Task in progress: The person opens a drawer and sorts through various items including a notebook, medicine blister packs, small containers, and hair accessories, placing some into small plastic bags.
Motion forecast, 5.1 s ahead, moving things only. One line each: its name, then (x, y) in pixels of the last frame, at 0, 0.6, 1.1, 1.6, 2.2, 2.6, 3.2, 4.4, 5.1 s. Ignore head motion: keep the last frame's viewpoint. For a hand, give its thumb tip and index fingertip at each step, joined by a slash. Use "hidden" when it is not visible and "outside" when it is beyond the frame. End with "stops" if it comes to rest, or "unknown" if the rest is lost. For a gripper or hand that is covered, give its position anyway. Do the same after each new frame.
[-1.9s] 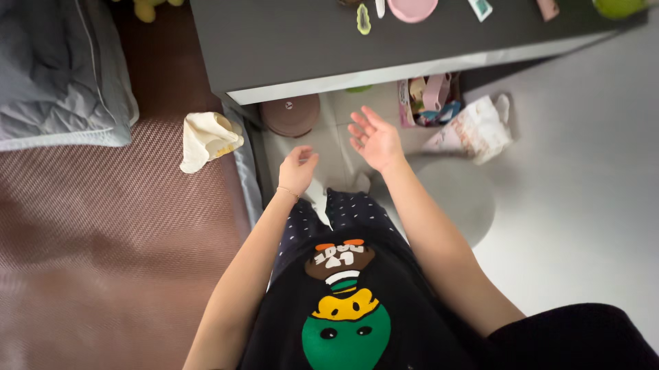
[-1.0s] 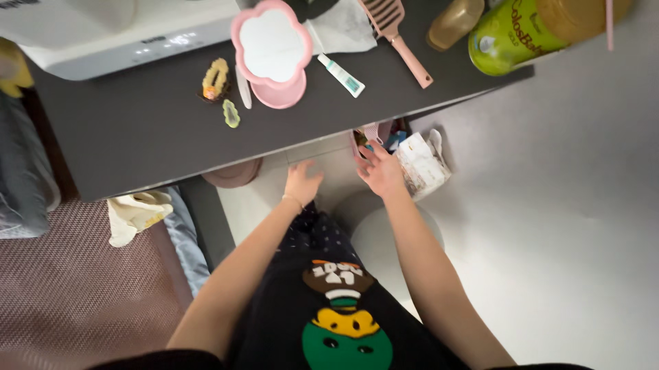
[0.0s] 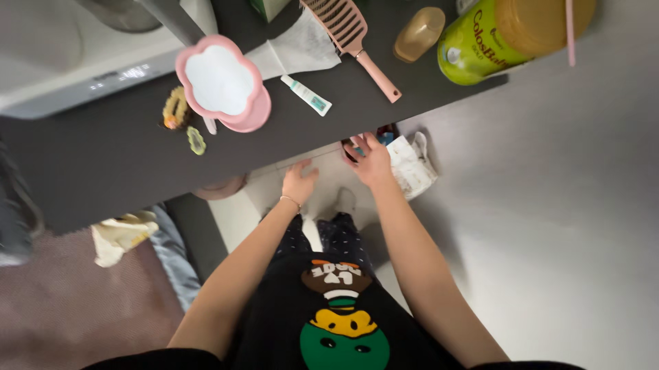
dark drawer with white front: hidden (406, 121) (410, 156) (407, 176) (411, 191) stops
K-pop notebook: hidden hidden (423, 145) (423, 145) (423, 176) (478, 172) (450, 198) (344, 227) (346, 224)
dark navy case: hidden hidden hidden hidden (403, 143) (403, 143) (403, 143) (426, 134) (417, 131)
clear plastic case with pink card: hidden hidden hidden (363, 216) (363, 216) (363, 216) (379, 223) (388, 225) hidden
left hand: (317, 169)/(310, 159) (335, 186)/(327, 181) (349, 198)/(349, 195) (367, 222)/(360, 230) (377, 252)/(370, 265) (377, 244)/(369, 249) (385, 230)/(362, 203) (336, 225)/(307, 206) (336, 225)/(312, 200)
right hand: (370, 134)/(362, 131) (417, 122)/(380, 120) (411, 183)/(390, 187) (410, 199)/(408, 191) (419, 196)/(415, 200) (471, 190)/(475, 179) (474, 192)/(466, 179) (415, 149)/(448, 127) (401, 143)/(445, 123)

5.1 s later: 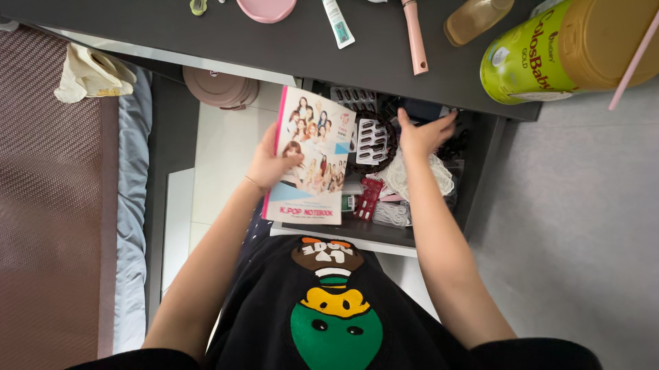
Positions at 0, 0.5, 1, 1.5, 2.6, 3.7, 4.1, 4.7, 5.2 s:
K-pop notebook: (311, 157) (291, 154) (273, 145) (219, 118) outside stops
dark navy case: (422, 111) (413, 100) stops
dark braided headband: (371, 143) (364, 141) (382, 56) outside (383, 0) stops
clear plastic case with pink card: hidden hidden hidden hidden (320, 176) (294, 151) (296, 150) (270, 128) (275, 155)
left hand: (301, 158)/(288, 124) (283, 157)/(265, 120) (257, 147)/(242, 110) (200, 136)/(186, 108) (281, 140)/(289, 132) (304, 128)/(317, 140) (287, 113)/(325, 130) (246, 100)/(297, 110) (278, 115)/(309, 132)
right hand: (403, 111)/(453, 109) (394, 137)/(403, 128) (416, 82)/(422, 74) (375, 53)/(420, 28) (329, 189)/(329, 170) (313, 157)/(316, 143) (317, 154)/(326, 124) (285, 168)/(289, 146) (342, 129)/(342, 129)

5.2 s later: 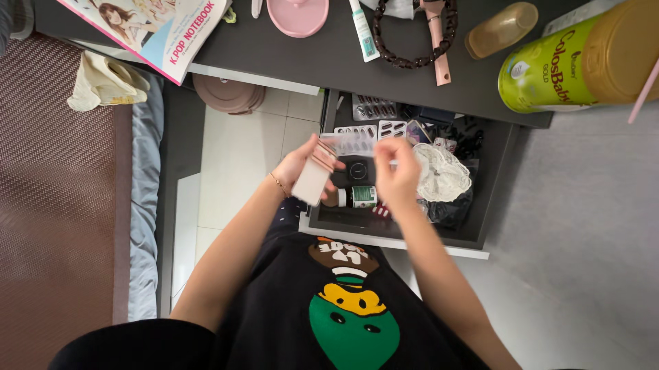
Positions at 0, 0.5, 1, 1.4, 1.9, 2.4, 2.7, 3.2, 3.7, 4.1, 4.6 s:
clear plastic case with pink card: (315, 173) (339, 181) (340, 181) (335, 181) (324, 176) (274, 170) (241, 158) (244, 150) (251, 148) (274, 153) (280, 168)
pink hair clip: hidden (411, 197) (409, 196) (414, 199) (319, 165) (265, 173) (232, 163) (234, 154) (241, 152) (264, 150) (278, 161)
white hair clip: (256, 8) (256, 8) (256, 8) (256, 8) (256, 8) (256, 8) (256, 8) (272, 26) (293, 87) (269, 145) (291, 163)
white lace scrunchie: (443, 173) (443, 173) (436, 164) (432, 163) (419, 164) stops
left hand: (312, 132)/(339, 147) (336, 137)/(363, 146) (334, 139)/(361, 145) (326, 137)/(356, 141) (303, 132)/(336, 127) (266, 149)/(276, 121) (232, 140)/(238, 111) (233, 132)/(242, 105) (239, 129)/(251, 100) (256, 118)/(285, 102) (271, 121)/(314, 129)
right hand: (379, 147)/(380, 147) (416, 154)/(411, 161) (419, 198)/(417, 191) (418, 203)/(425, 197) (319, 174)/(326, 165) (283, 154)/(286, 150) (261, 59)/(257, 33) (275, 68)/(272, 52) (304, 113)/(310, 101) (276, 168)/(280, 155) (322, 132)/(338, 94)

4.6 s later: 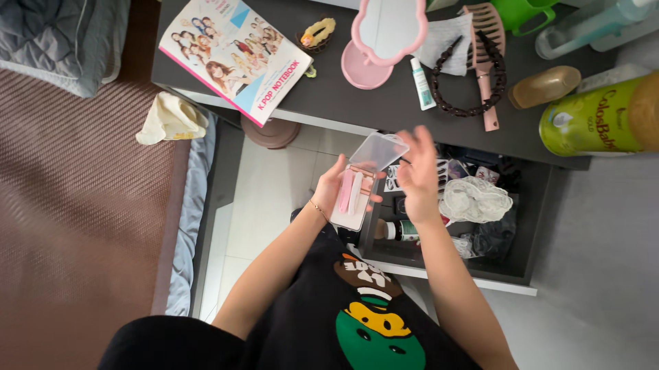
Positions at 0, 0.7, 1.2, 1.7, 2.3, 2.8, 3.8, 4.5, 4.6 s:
clear plastic case with pink card: (352, 197) (366, 181) (377, 189) (366, 162) (335, 89) stops
pink hair clip: (346, 191) hidden hidden hidden (329, 84) stops
white hair clip: (356, 193) hidden hidden hidden (338, 82) stops
blister pack of dark capsules: (442, 175) (442, 175) (442, 175) (442, 175) (442, 175) (434, 189) (423, 208) (375, 200) (375, 199)
blister pack of dark capsules: (394, 179) (394, 179) (394, 179) (394, 179) (394, 179) (394, 179) (394, 179) (399, 183) (407, 192)
left hand: (340, 154)/(376, 163) (348, 163)/(348, 147) (378, 189)/(373, 182) (361, 171)/(355, 143) (323, 130)/(334, 110) (381, 199)/(389, 193) (415, 210)/(403, 196) (372, 215)/(376, 192) (372, 213)/(377, 192)
right hand: (398, 168)/(413, 135) (376, 191)/(378, 181) (386, 193)/(388, 179) (381, 171)/(382, 160) (343, 139)/(337, 116) (423, 210)/(452, 192) (422, 219)/(427, 205) (402, 199)/(408, 178) (403, 205)/(418, 184)

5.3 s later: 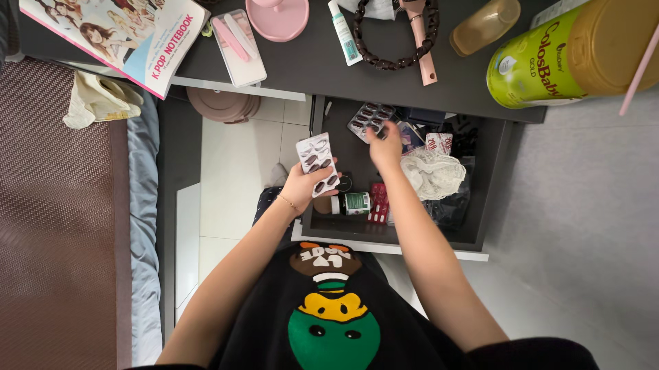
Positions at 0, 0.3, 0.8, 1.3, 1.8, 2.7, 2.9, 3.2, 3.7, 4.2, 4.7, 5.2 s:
blister pack of dark capsules: (371, 120) (371, 118) (344, 173) (335, 186) (328, 187) (327, 181) (326, 183) (327, 182) (333, 178) (329, 152) (330, 159) (315, 139)
blister pack with red-printed foil: (439, 144) (439, 144) (439, 144) (439, 144) (439, 144) (439, 144) (422, 154) (426, 173) (453, 158) (351, 169) (345, 174) (332, 159)
photo card with beige back: (410, 137) (410, 137) (410, 137) (410, 137) (388, 159) (370, 156) stops
left hand: (330, 169)/(332, 159) (322, 173)/(323, 164) (350, 169)/(353, 165) (341, 177)/(342, 172) (336, 179)/(336, 174) (334, 173)/(334, 167) (334, 173)/(333, 168) (334, 174)/(334, 168) (341, 170)/(340, 164) (336, 160)/(344, 163) (327, 155)/(344, 159) (303, 146)/(335, 146)
right hand: (365, 129)/(380, 122) (361, 118)/(396, 120) (345, 183)/(354, 166) (427, 143)/(455, 137) (391, 171)/(410, 137) (374, 180)/(379, 151) (409, 163)/(426, 137) (420, 184)/(424, 172) (471, 161)/(478, 158) (369, 155)/(367, 153) (366, 155)/(360, 158) (366, 150)/(366, 153)

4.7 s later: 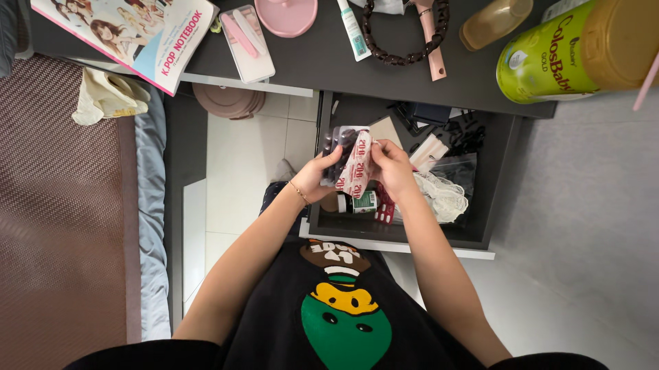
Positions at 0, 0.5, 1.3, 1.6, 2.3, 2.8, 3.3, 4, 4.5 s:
blister pack of dark capsules: (340, 149) (326, 129) hidden hidden hidden hidden hidden hidden hidden
blister pack with red-printed foil: (355, 164) (344, 149) (325, 145) (330, 151) (337, 159) (318, 167) (335, 168) hidden hidden
blister pack with red-printed foil: hidden hidden hidden hidden hidden (397, 186) (403, 188) (350, 169) (342, 177)
red blister pack: (385, 206) (385, 206) (385, 206) (393, 200) (408, 181) (359, 111) stops
left hand: (337, 146)/(353, 150) (314, 136)/(345, 137) (303, 140)/(336, 131) (309, 144)/(338, 139) (314, 149)/(340, 147) (300, 158)/(324, 155) (317, 158)/(341, 158) (318, 153)/(347, 157) (316, 162)/(348, 159)
right hand: (374, 146)/(368, 150) (375, 140)/(375, 143) (392, 158)/(397, 152) (392, 204)/(400, 183) (408, 175)/(415, 175) (377, 124)/(389, 117) (401, 197)/(398, 170) (361, 188)/(364, 190) (341, 192)/(354, 164)

